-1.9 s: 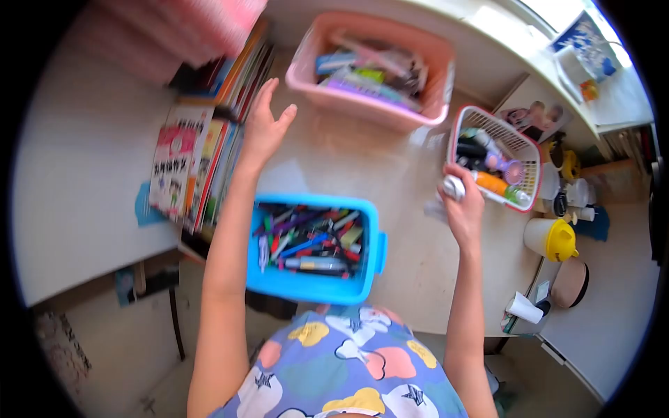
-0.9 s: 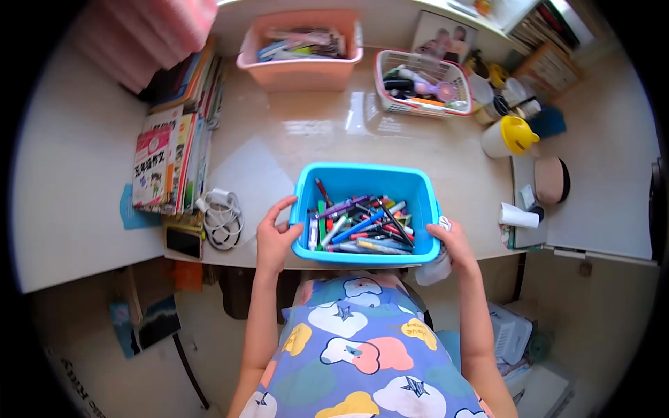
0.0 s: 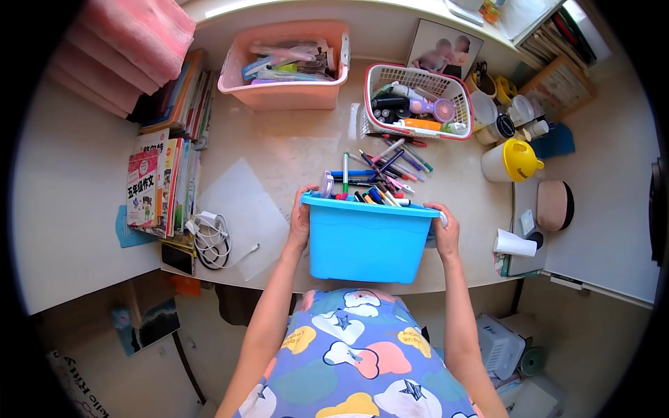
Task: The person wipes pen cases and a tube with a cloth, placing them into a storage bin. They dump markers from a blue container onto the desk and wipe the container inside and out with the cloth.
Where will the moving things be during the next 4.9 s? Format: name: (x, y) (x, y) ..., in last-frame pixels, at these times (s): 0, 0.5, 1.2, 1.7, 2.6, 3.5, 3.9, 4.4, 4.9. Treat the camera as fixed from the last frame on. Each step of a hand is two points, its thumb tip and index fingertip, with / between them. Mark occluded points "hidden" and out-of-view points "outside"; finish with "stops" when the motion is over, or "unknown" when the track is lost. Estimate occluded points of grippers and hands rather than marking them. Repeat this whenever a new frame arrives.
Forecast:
blue plastic container: (369, 236) (379, 193) (386, 185) (341, 237) (248, 297) (288, 357) (256, 336) (264, 311) (268, 303)
white cloth: (436, 228) hidden hidden (437, 216) (295, 296) (313, 349) (274, 317) hidden hidden
bunch of colored markers: (378, 176) (358, 199) stops
left hand: (305, 198)/(317, 188) (325, 149)/(330, 156) (320, 160)/(317, 149) (259, 203)/(274, 184) (197, 323)/(201, 296) (260, 375)/(249, 362) (253, 367)/(243, 358) (262, 340)/(258, 341) (256, 343)/(255, 348)
right hand: (431, 212)/(429, 207) (432, 168)/(433, 185) (443, 172)/(435, 178) (424, 204)/(422, 204) (285, 309)/(275, 296) (308, 358)/(299, 354) (272, 320)/(258, 309) (310, 266)/(314, 262) (320, 264)/(324, 260)

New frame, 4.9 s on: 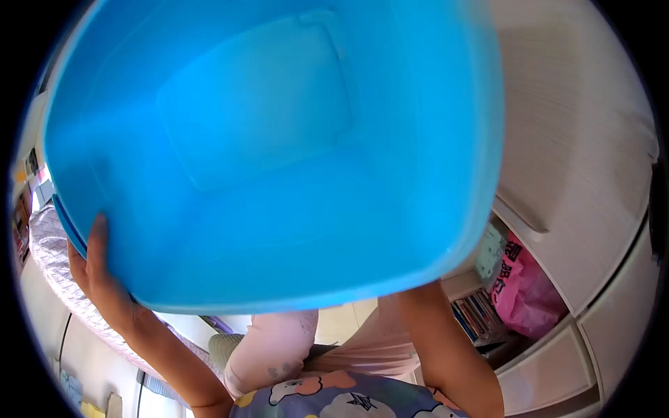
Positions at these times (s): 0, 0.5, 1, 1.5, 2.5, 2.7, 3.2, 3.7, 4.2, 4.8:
blue plastic container: (274, 141) (278, 144) (227, 93) (310, 393) outside outside outside outside outside outside
white cloth: hidden hidden (394, 384) outside outside outside outside outside outside outside
blue marker: hidden hidden (401, 327) (544, 412) stops
left hand: (97, 216)/(86, 205) (94, 221)/(83, 210) (128, 180)/(118, 143) outside/(163, 404) outside outside outside outside outside outside
right hand: (373, 186)/(378, 187) (366, 174)/(372, 178) (372, 383)/(381, 367) outside outside outside outside outside outside outside

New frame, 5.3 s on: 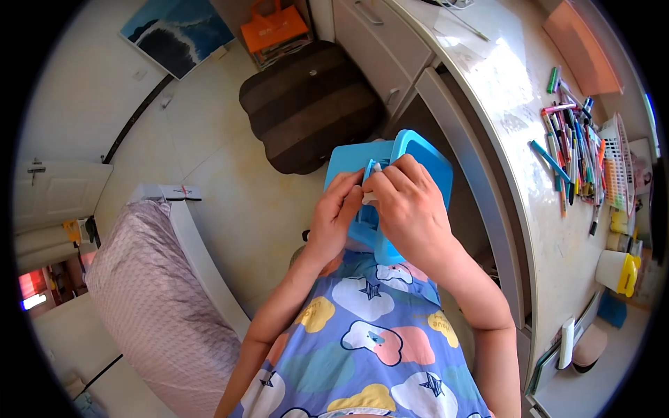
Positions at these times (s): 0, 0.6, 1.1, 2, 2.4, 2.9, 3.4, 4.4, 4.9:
blue plastic container: (387, 183) (394, 182) (399, 200) (377, 208) (365, 210) (358, 207) (396, 178) (410, 188) (402, 189)
white cloth: (370, 194) (379, 224) (407, 132) (362, 159) (373, 168) (396, 153) (420, 129) (466, 160) (422, 145)
left hand: (360, 190)/(367, 171) (353, 187)/(362, 172) (346, 190)/(353, 175) (327, 190)/(327, 164) (298, 203)/(301, 184) (292, 206)/(294, 187) (334, 214)/(324, 179) (368, 182)/(399, 144) (367, 185)/(396, 146)
right hand: (378, 202)/(379, 192) (387, 233)/(376, 212) (415, 146)/(408, 122) (372, 168)/(368, 148) (384, 159)/(376, 141) (407, 147)/(404, 125) (430, 148)/(429, 114) (474, 171)/(480, 152) (422, 183)/(422, 158)

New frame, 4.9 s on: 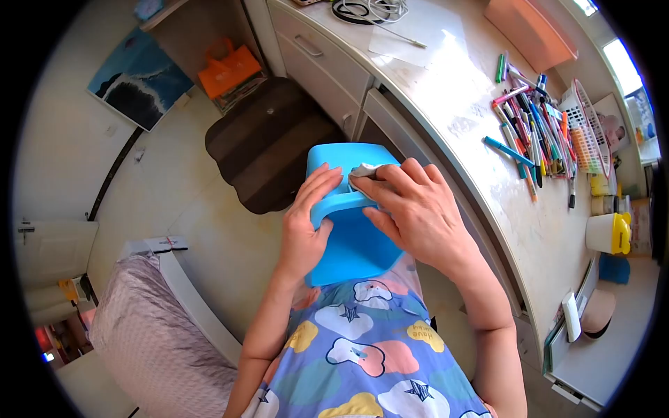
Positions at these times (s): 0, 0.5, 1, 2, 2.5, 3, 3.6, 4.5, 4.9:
blue plastic container: (355, 217) (359, 213) (354, 206) (362, 200) (335, 205) (339, 209) (323, 197) (335, 198) (337, 202)
white cloth: (364, 175) (427, 214) (379, 233) (343, 205) (384, 200) (387, 175) (383, 244) (339, 255) (358, 168)
left hand: (324, 219)/(342, 179) (318, 226)/(335, 187) (318, 224)/(331, 186) (309, 216)/(320, 179) (281, 216)/(276, 181) (291, 213)/(292, 176) (267, 196)/(267, 161) (283, 190)/(286, 155) (295, 191)/(292, 156)
right hand: (369, 210)/(365, 186) (450, 213)/(444, 198) (403, 216)/(413, 203) (338, 229)/(324, 213) (392, 193)/(394, 175) (389, 167)/(392, 154) (396, 225)/(394, 214) (351, 271)/(337, 257) (363, 181)/(362, 154)

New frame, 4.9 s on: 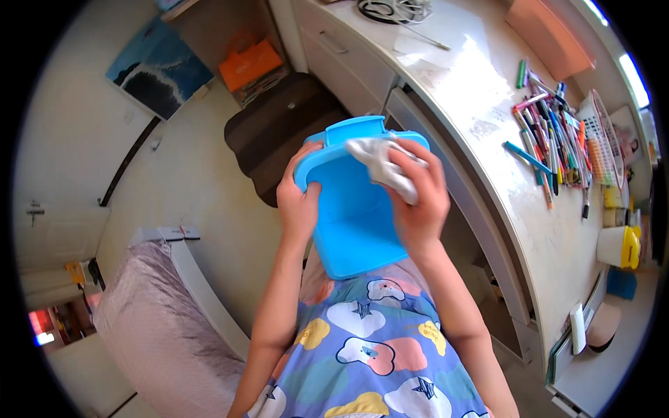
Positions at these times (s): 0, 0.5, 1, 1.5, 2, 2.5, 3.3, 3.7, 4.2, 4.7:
blue plastic container: (359, 199) (353, 199) (360, 205) (368, 207) (381, 225) (381, 229) (366, 228) (363, 225) (357, 219) (332, 207)
white cloth: (384, 164) (385, 145) (363, 165) (378, 170) (338, 194) (341, 194) (401, 192) (405, 187) (370, 178) (396, 208)
left hand: (317, 185)/(316, 149) (310, 198)/(315, 160) (310, 203)/(311, 166) (317, 223)/(285, 183) (340, 213)/(315, 155) (331, 218)/(326, 184) (328, 215)/(337, 191) (330, 216)/(337, 193) (307, 209)/(310, 190) (290, 187)/(294, 172)
right hand: (387, 178)/(389, 151) (392, 164)/(386, 137) (370, 177)/(364, 155) (387, 176)/(378, 149) (350, 213)/(342, 200) (354, 201)/(341, 178) (408, 201)/(413, 167) (403, 204)/(411, 185) (374, 183)/(370, 164) (398, 209)/(396, 195)

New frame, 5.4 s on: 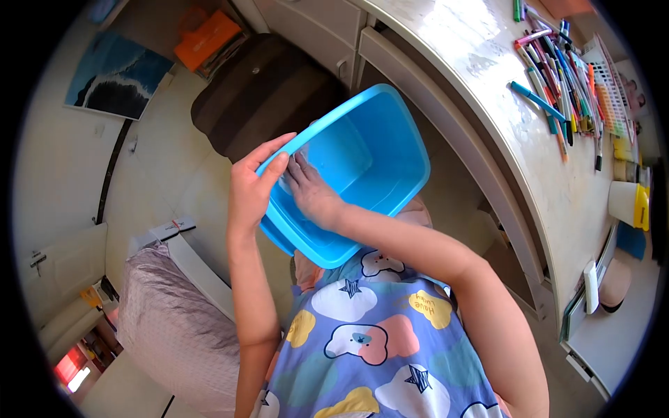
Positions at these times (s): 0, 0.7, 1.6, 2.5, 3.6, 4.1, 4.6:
blue plastic container: (345, 176) (355, 180) (357, 192) (359, 200) (347, 199) (349, 200) (342, 198)
white cloth: (296, 169) (293, 184) (297, 183) (318, 198) (378, 186) (381, 216) (377, 204)
left hand: (288, 152)/(291, 137) (296, 165)/(297, 143) (301, 176)/(308, 153) (309, 176)/(317, 155) (313, 183)/(320, 165) (317, 186)/(321, 166) (308, 176)/(313, 157)
right hand: (300, 190)/(287, 164) (301, 206)/(286, 192) (302, 192)/(292, 177) (326, 216)/(323, 214) (384, 194)/(377, 178) (391, 221)/(379, 217) (380, 209)/(373, 201)

